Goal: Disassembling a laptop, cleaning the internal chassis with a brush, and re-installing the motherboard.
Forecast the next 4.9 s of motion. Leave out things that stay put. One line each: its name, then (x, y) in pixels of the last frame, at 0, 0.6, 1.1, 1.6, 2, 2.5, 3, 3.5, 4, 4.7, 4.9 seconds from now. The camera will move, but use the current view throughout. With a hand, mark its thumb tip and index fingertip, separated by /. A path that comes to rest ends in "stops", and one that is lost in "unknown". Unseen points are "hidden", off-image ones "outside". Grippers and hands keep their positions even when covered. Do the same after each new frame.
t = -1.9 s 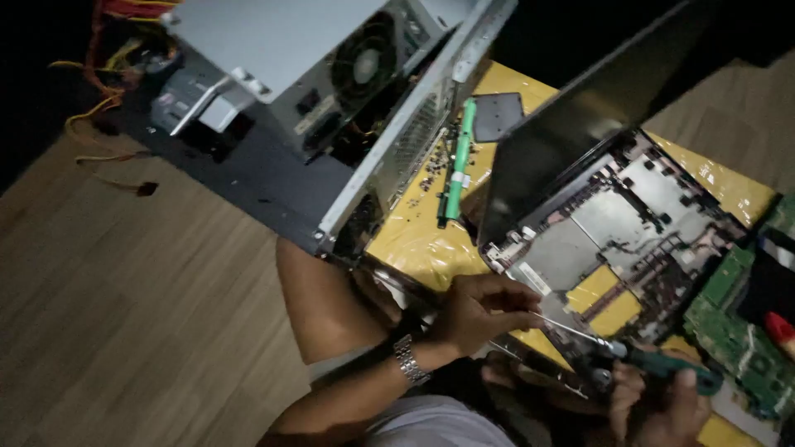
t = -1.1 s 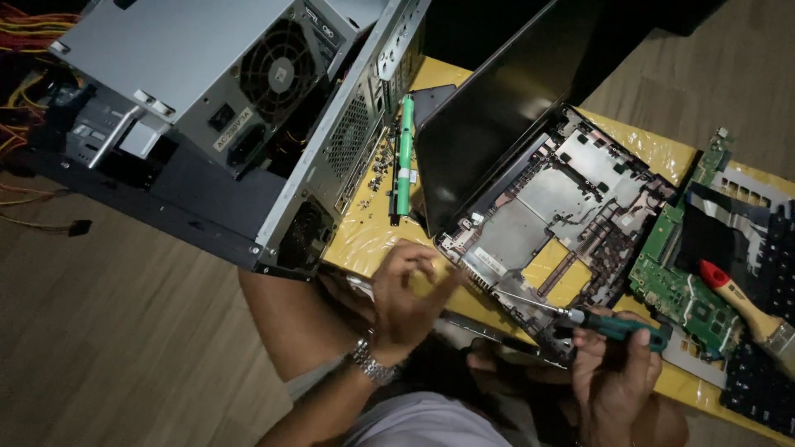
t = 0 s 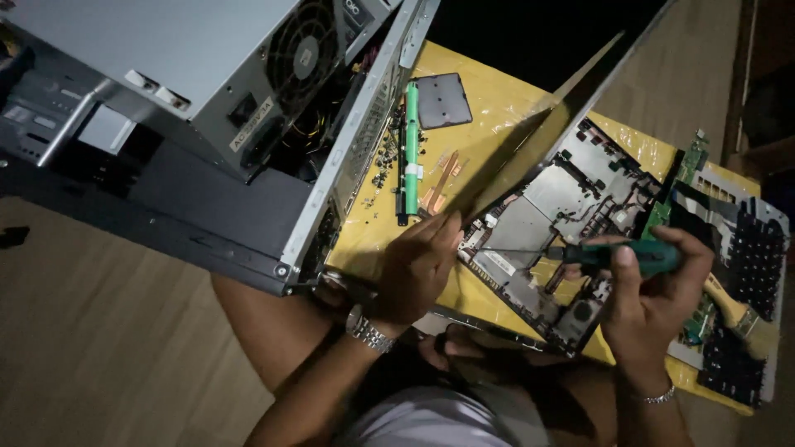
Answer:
green-handled screwdriver: (584, 255) (575, 246) (566, 247) (544, 220) (534, 218) (538, 224) (527, 212) (529, 208) (519, 203) (510, 216) (512, 213)
opened laptop chassis with screen: (547, 199) (545, 196) (548, 194) (549, 183) (547, 178) (551, 178) (550, 165) (554, 159) (558, 160) (558, 170) (565, 167)
left hand: (461, 237)/(462, 212) (460, 235)/(464, 215) (461, 238)/(463, 216) (462, 236)/(464, 215) (459, 241)/(463, 210) (462, 240)/(462, 208) (457, 233)/(456, 215) (454, 228)/(458, 205) (449, 225)/(458, 208) (457, 226)/(465, 199) (461, 228)/(471, 200)
right hand: (619, 247)/(653, 232) (602, 239)/(636, 223) (578, 251)/(623, 224) (533, 221)/(576, 175) (544, 229)/(583, 166) (533, 226)/(562, 184) (536, 216)/(551, 163) (526, 211)/(539, 164) (509, 207)/(539, 166) (502, 228)/(500, 190) (504, 222)/(505, 179)

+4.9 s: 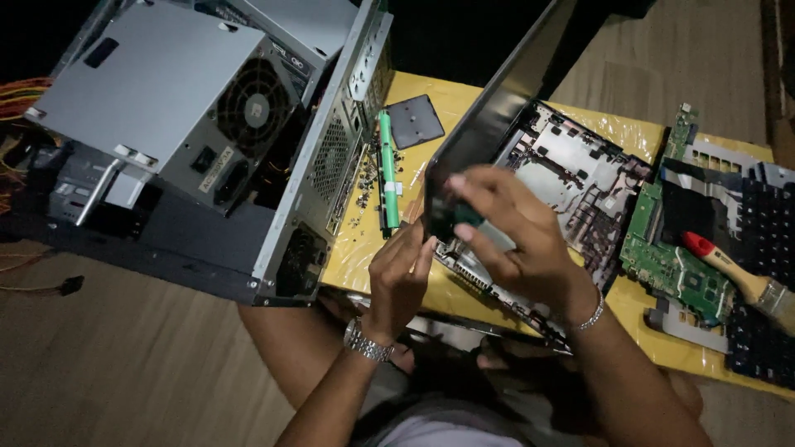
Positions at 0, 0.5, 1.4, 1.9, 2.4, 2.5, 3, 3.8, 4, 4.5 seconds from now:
green-handled screwdriver: (460, 215) (462, 214) (460, 227) (465, 218) (472, 211) (466, 218) (473, 210) (555, 218) (709, 239) (710, 301)
opened laptop chassis with screen: (515, 165) (510, 165) (515, 167) (519, 168) (516, 159) (510, 166) (516, 163) (504, 180) (503, 184) (533, 184)
left hand: (435, 236)/(436, 208) (432, 234)/(432, 208) (432, 236)/(433, 210) (437, 237)/(437, 208) (436, 235)/(436, 207) (434, 236)/(432, 211) (434, 236)/(433, 208) (428, 241)/(422, 213) (427, 246)/(416, 222) (449, 232)/(430, 205)
right hand: (456, 223)/(446, 185) (454, 229)/(454, 190) (462, 244)/(439, 203) (457, 230)/(449, 185) (463, 222)/(463, 169) (461, 231)/(456, 191) (473, 216)/(470, 188) (567, 213)/(611, 192) (714, 237)/(772, 249) (718, 325)/(757, 334)

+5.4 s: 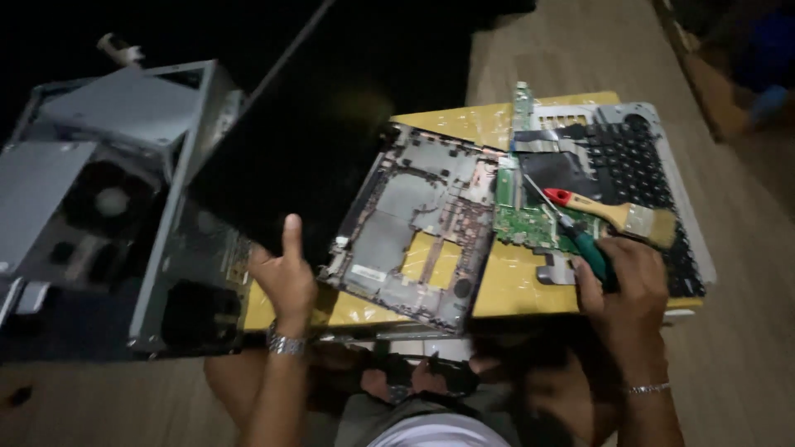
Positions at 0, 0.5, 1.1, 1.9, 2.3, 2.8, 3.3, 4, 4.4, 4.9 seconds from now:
green-handled screwdriver: (574, 233) (549, 233) (556, 229) stops
opened laptop chassis with screen: (368, 192) (349, 201) (352, 208) (345, 238) (342, 242) (341, 247) (339, 248) (345, 243) (347, 216) (358, 217)
green laptop motherboard: (537, 209) (537, 209) (537, 209) (537, 209) (537, 209) (537, 209) (530, 193) (535, 145) (625, 100) (631, 154)
wooden paintbrush with red tip: (610, 214) (610, 214) (610, 214) (610, 214) (610, 214) (610, 214) (616, 220) (565, 162) (613, 153) (676, 142)
left hand: (292, 223)/(292, 223) (298, 238)/(298, 239) (296, 248)/(296, 248) (273, 285)/(272, 294) (263, 288)/(253, 310) (262, 287)/(246, 277) (259, 290)/(247, 283) (262, 279)/(254, 277) (269, 234)/(261, 238) (281, 230)/(274, 234)
right hand: (583, 265)/(600, 241) (549, 354)/(558, 343) (489, 319)/(486, 332) (473, 304)/(460, 292) (485, 328)/(480, 335) (536, 273)/(562, 188) (523, 230)/(543, 193) (554, 189)/(561, 165) (673, 126)/(673, 140) (676, 148)/(691, 136)

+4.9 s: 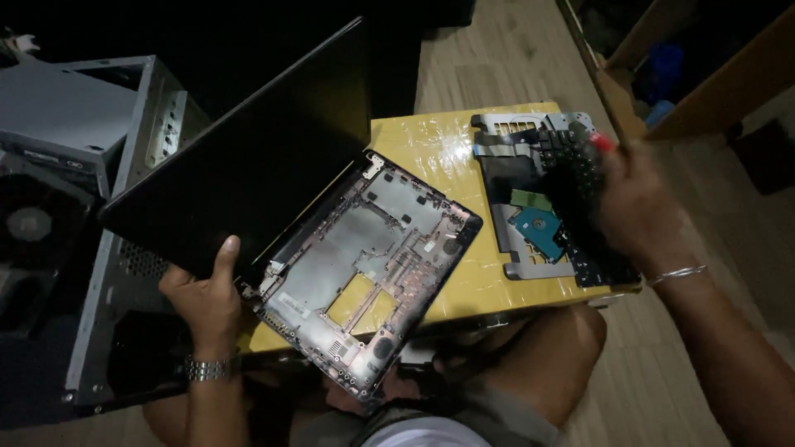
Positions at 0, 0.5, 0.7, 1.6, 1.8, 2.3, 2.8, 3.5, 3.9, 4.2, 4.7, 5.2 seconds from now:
opened laptop chassis with screen: (317, 226) (316, 226) (313, 228) (351, 241) (365, 225) (368, 222) (363, 217) (353, 215) (356, 220) (358, 222) (356, 222) (360, 228)
green laptop motherboard: (574, 161) (533, 167) (525, 175) stops
wooden paintbrush with red tip: (609, 151) (574, 208) (570, 207) (573, 213) (573, 213) (573, 213) (573, 213) (573, 213) (573, 213) (573, 213) (573, 213) (565, 214)
left hand: (230, 243)/(221, 248) (227, 250)/(213, 245) (227, 249)/(216, 246) (264, 223)/(247, 223) (269, 177)/(260, 193) (267, 171)/(272, 178) (244, 137)/(232, 130) (229, 140)/(215, 144) (199, 116)/(220, 111) (199, 142)/(201, 115) (267, 295)/(245, 263) (305, 297)/(296, 272)
right hand: (613, 157)/(621, 147) (532, 221)/(534, 197) (532, 218)/(536, 195) (480, 292)/(497, 265) (469, 317)/(486, 286) (464, 307)/(472, 274) (431, 246)/(434, 215) (431, 245)/(426, 219) (435, 248)/(431, 217) (446, 256)/(430, 222) (443, 260)/(436, 229) (577, 224)/(578, 200)

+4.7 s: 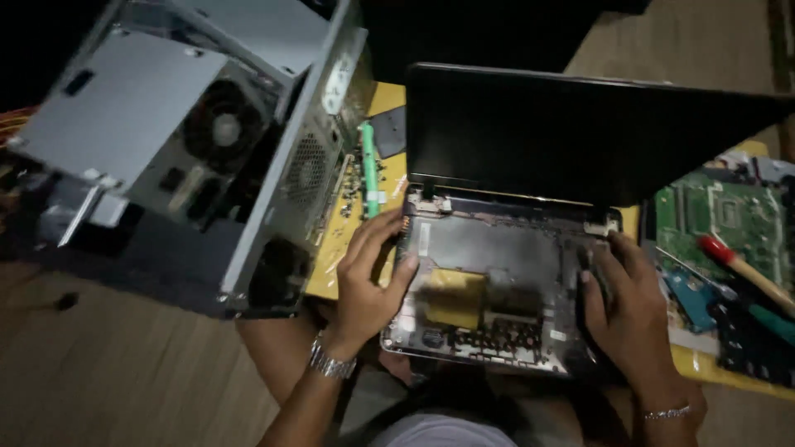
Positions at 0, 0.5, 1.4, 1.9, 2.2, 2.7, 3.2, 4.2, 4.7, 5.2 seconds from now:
wooden paintbrush with red tip: (758, 278) (749, 274) (643, 278) (569, 237) (516, 220) (469, 213) (440, 237) (518, 254) (542, 315) (528, 324)
left hand: (416, 259)/(406, 222) (437, 269)/(436, 242) (445, 275)/(451, 249) (451, 318)/(461, 226) (454, 315)/(445, 213) (458, 316)/(432, 202) (454, 310)/(418, 195) (435, 360)/(444, 251) (413, 359)/(441, 248) (413, 353)/(440, 247)
right hand: (590, 281)/(595, 246) (761, 291)/(775, 265) (603, 269)/(627, 267) (571, 247)/(567, 242) (524, 239)/(520, 226) (476, 228)/(469, 224) (442, 256)/(441, 253) (517, 273)/(500, 267) (544, 345)/(518, 309) (531, 371)/(501, 331)

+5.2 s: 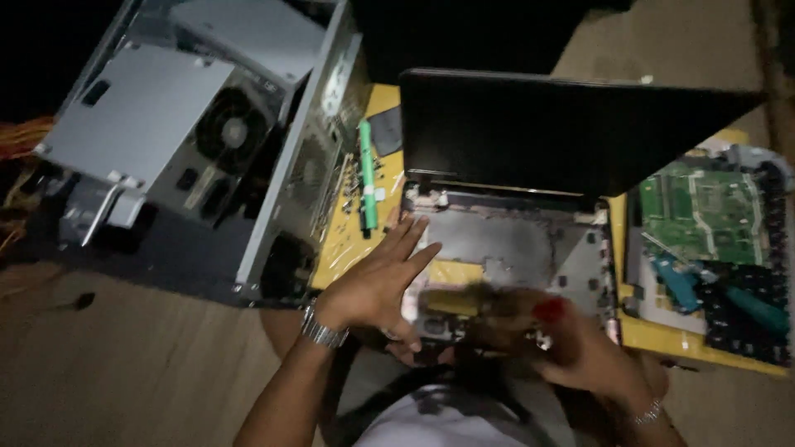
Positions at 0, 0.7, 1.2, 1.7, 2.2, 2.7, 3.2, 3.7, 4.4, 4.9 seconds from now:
wooden paintbrush with red tip: (522, 317) (424, 269) (438, 293) (491, 273) (612, 264) (582, 219) (551, 194) (491, 199) (555, 170) (477, 170)
left hand: (411, 347)/(436, 243) (397, 356)/(424, 226) (398, 355)/(427, 236) (406, 350)/(439, 236) (399, 338)/(454, 249) (401, 339)/(451, 251) (407, 336)/(453, 249) (408, 343)/(453, 249) stops
right hand: (525, 362)/(495, 324) (421, 288)/(425, 283) (433, 312)/(422, 304) (491, 301)/(491, 288) (607, 280)/(604, 268) (592, 235)/(578, 211) (562, 209)/(552, 198) (512, 206)/(488, 190) (530, 157)/(533, 127) (478, 179)/(454, 147)

